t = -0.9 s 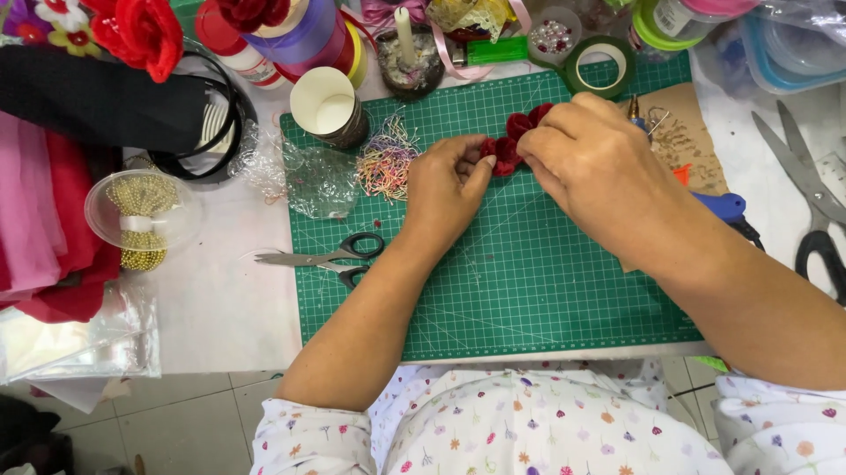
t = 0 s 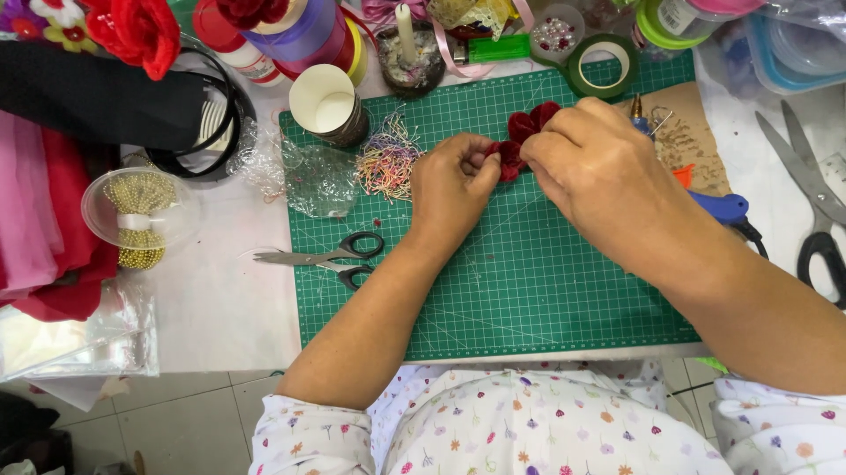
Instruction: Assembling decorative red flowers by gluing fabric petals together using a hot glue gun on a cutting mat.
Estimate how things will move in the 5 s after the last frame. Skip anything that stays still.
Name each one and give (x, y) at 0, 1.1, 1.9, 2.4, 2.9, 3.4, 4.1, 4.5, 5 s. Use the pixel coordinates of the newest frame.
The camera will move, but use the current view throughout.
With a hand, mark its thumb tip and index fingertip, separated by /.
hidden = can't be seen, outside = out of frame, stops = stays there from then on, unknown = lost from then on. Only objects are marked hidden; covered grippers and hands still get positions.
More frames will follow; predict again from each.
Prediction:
red velvet flower with beaded center: (506, 160) (507, 154) (514, 160) (508, 160) (522, 140) (526, 138) (528, 140) (531, 153) (536, 181)
left hand: (493, 159)/(496, 157) (494, 151)/(495, 144) (501, 159)/(504, 141) (498, 160)/(501, 144) (502, 163)/(505, 133) (519, 172)/(515, 146) (508, 166)/(522, 163) (508, 174)/(530, 195) (512, 189)/(504, 218)
right hand: (533, 154)/(526, 148) (545, 148)/(544, 146) (520, 153)/(518, 146) (515, 154)/(514, 154) (523, 127)/(529, 124) (525, 127)/(528, 125) (555, 135)/(540, 122) (547, 142)/(542, 134) (597, 149)/(611, 162)

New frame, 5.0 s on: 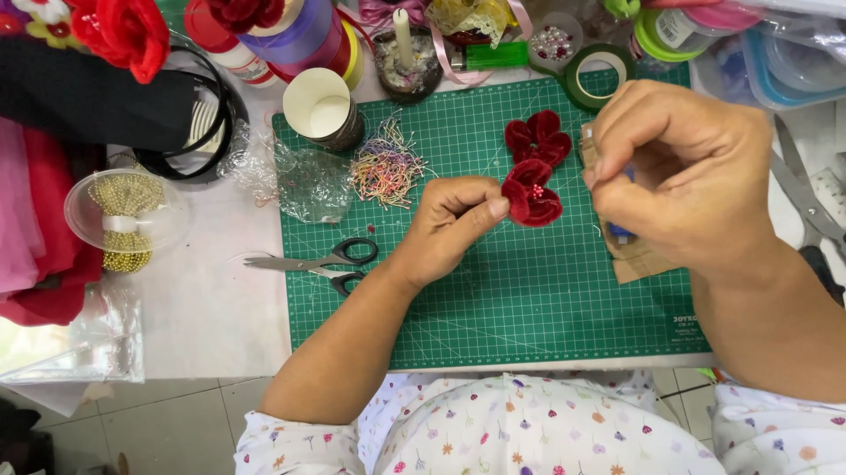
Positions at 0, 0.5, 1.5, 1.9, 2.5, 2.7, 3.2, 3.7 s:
red velvet flower with beaded center: (531, 194) (524, 190) (505, 178) (525, 188) (546, 225) (545, 233) (540, 210) (499, 152)
left hand: (506, 202)/(498, 231) (500, 203)/(515, 204) (479, 192)/(500, 203) (501, 200)/(499, 219) (526, 222)/(522, 237) (527, 231)/(517, 246) (520, 217)/(517, 231) (482, 176)/(485, 187)
right hand: (593, 165)/(607, 180) (547, 200)/(545, 177) (587, 140)/(600, 144) (616, 146)/(611, 156) (541, 202)/(534, 197) (537, 208)/(536, 219) (653, 53)/(646, 114) (547, 177)/(553, 146)

